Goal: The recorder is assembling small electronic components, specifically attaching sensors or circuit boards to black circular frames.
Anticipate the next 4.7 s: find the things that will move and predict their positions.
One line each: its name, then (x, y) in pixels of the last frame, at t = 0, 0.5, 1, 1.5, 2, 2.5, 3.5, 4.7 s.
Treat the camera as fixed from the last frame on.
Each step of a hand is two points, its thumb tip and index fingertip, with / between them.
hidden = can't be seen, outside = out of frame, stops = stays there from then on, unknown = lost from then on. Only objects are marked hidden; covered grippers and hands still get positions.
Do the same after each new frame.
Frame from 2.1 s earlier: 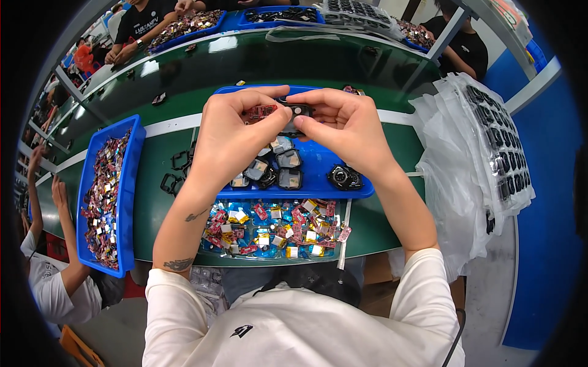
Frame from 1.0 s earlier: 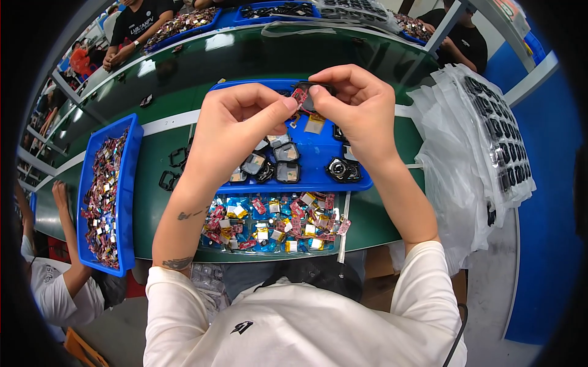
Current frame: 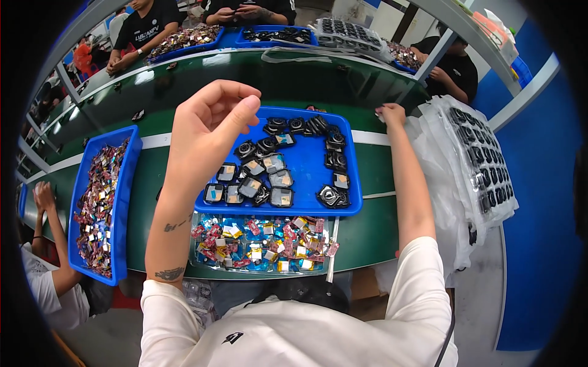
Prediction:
red circuit board with battery: hidden hidden (299, 239) (312, 162) (292, 128) (289, 128) (285, 136) (251, 129)
left hand: (257, 101)/(256, 97) (267, 101)/(260, 108) (295, 135)/(291, 132) (293, 170)/(295, 162) (286, 137)/(277, 128) (276, 122)/(273, 120) (283, 141)/(284, 133) (280, 135)/(280, 133)
right hand: (381, 108)/(381, 106) (367, 98)/(369, 107) (310, 244)/(314, 235) (322, 169)/(320, 156) (310, 132)/(303, 123) (318, 133)/(309, 128) (311, 129)/(309, 125) (290, 171)/(293, 160)

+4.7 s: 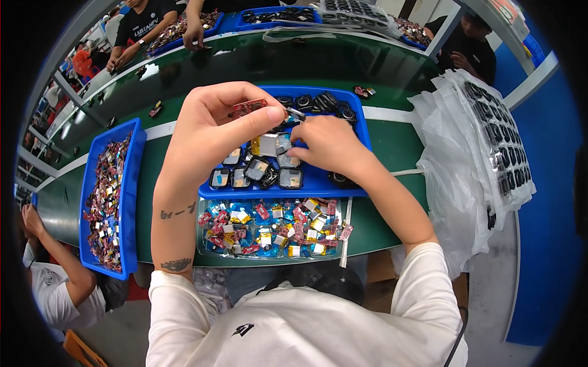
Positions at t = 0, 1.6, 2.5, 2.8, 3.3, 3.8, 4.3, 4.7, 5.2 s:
red circuit board with battery: (248, 108) (261, 116) (283, 104) (289, 101) (299, 105) (308, 94) (401, 96) hidden hidden
black plastic watch frame: (288, 160) (289, 108) (298, 100) (303, 99) (307, 102) (308, 87) (402, 94) hidden hidden
left hand: (279, 112)/(280, 111) (280, 110)/(272, 111) (280, 102)/(275, 103) (278, 103)/(269, 104) (292, 115)/(288, 114) (284, 102)/(268, 107) (261, 73)/(261, 96) (268, 75)/(269, 71) (298, 126)/(292, 121)
right hand: (298, 152)/(301, 141) (294, 114)/(286, 97) (302, 106)/(297, 90) (305, 102)/(303, 86) (311, 106)/(312, 94) (320, 89)/(319, 80) (401, 90)/(408, 97) (385, 73)/(384, 79) (315, 221)/(317, 217)

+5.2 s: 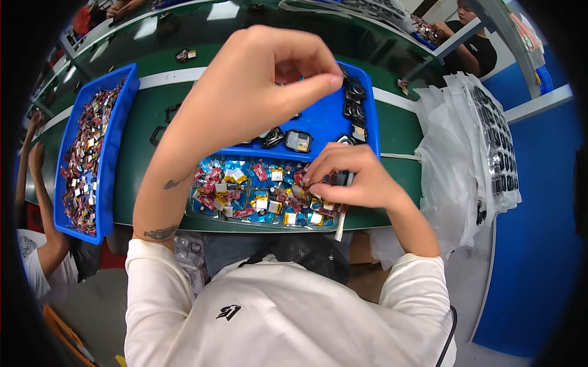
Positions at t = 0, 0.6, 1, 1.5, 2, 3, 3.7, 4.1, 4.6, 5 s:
red circuit board with battery: (304, 182) (321, 75) (320, 74) (324, 74) (302, 70) (277, 73) (279, 70) (313, 61) (324, 62) (338, 70)
black plastic watch frame: (298, 140) (298, 140) (298, 140) (298, 140) (298, 140) (312, 90) (322, 73) (339, 62) (347, 61) (356, 69)
left hand: (334, 80)/(324, 76) (314, 73)/(300, 66) (323, 84)/(308, 70) (315, 73)/(316, 60) (326, 79)/(322, 75) (310, 82)/(300, 85) (305, 68)/(293, 72) (319, 66)/(315, 64) (317, 67)/(310, 68) (333, 74)/(323, 77)
right hand: (319, 188)/(321, 184) (328, 81)/(326, 67) (335, 80)/(332, 57) (350, 72)/(347, 65) (350, 77)/(347, 80) (305, 95)/(300, 85) (319, 76)/(313, 63) (339, 62)/(338, 54) (345, 60)/(346, 51) (343, 71)/(354, 66)

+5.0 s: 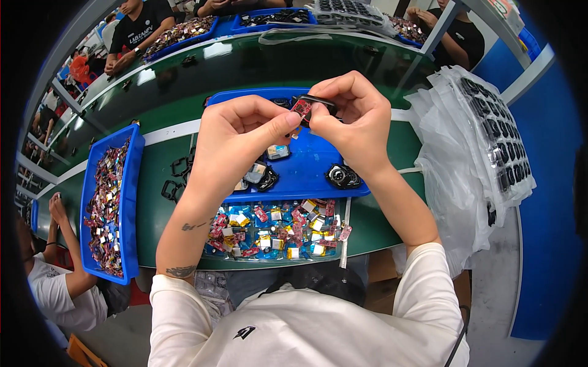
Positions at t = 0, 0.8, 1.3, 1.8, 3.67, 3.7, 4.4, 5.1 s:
red circuit board with battery: (302, 109) (389, 86) hidden hidden hidden hidden hidden hidden
black plastic watch frame: (315, 106) (391, 85) hidden hidden hidden hidden hidden hidden
red circuit board with battery: hidden hidden hidden (298, 226) (281, 109) (281, 105) (280, 119) (261, 116)
left hand: (296, 117)/(291, 120) (240, 75)/(238, 86) (248, 71)/(245, 74) (270, 86)/(259, 103) (276, 122)/(267, 115) (275, 120)/(265, 114) (295, 134)/(291, 115) (288, 118)/(290, 115)
right hand: (309, 108)/(319, 100) (391, 78)/(388, 78) (409, 87)/(414, 86) (313, 229)/(314, 218) (307, 125)/(301, 100) (309, 122)/(303, 100) (312, 105)/(309, 103) (314, 102)/(312, 109)

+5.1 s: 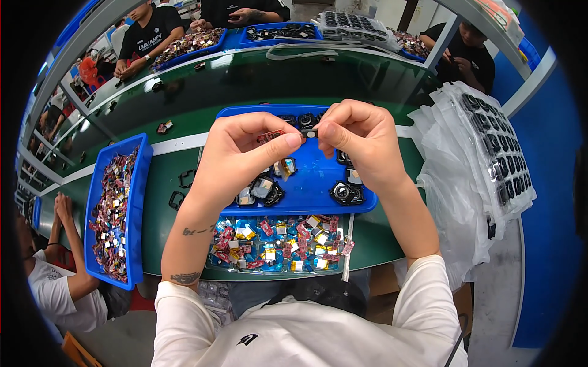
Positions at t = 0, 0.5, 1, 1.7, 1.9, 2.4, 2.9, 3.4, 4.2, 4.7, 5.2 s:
red circuit board with battery: (270, 137) (277, 137) (245, 122) (244, 125) (257, 131) (265, 137) (280, 135) (304, 126) (312, 114) hidden hidden
black plastic watch frame: (286, 167) (286, 167) (285, 168) (293, 123) (304, 119) (299, 127) (305, 128) (318, 123) (309, 109) hidden hidden
left hand: (296, 139)/(297, 136) (291, 137)/(292, 136) (271, 121)/(272, 120) (273, 123)/(272, 123) (284, 128)/(284, 127) (287, 130)/(286, 128) (296, 134)/(294, 127) (301, 139)/(296, 131) (279, 118)/(265, 107) (237, 98)/(235, 93) (237, 95)/(238, 84)
right hand: (320, 124)/(318, 130) (317, 118)/(319, 128) (295, 167)/(292, 151) (303, 130)/(296, 108) (312, 116)/(306, 101) (302, 134)/(299, 112) (310, 125)/(307, 115) (316, 118)/(317, 106) (319, 105)/(313, 95) (403, 107)/(403, 105) (361, 124)/(347, 106)

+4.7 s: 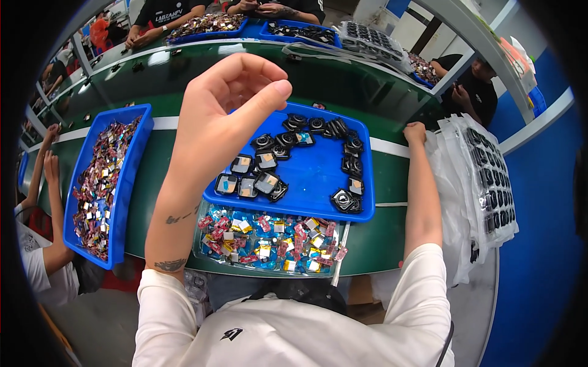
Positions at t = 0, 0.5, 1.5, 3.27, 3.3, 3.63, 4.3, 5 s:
red circuit board with battery: hidden hidden (349, 181) (322, 110) (321, 108) (316, 101) (308, 106) (325, 127)
red circuit board with battery: hidden hidden (350, 191) (343, 126) (344, 125) (359, 120) (348, 168) (335, 196)
left hand: (289, 86)/(283, 80) (291, 84)/(290, 73) (329, 147)/(326, 140) (316, 118)/(310, 107) (314, 115)/(309, 104) (309, 109)/(305, 102) (305, 109)/(296, 80) (321, 114)/(314, 110)
right hand: (406, 129)/(407, 127) (374, 138)/(364, 119) (357, 167)/(350, 166) (336, 137)/(339, 110) (338, 135)/(341, 110) (351, 123)/(353, 111) (352, 170)/(348, 163) (317, 149)/(340, 131)

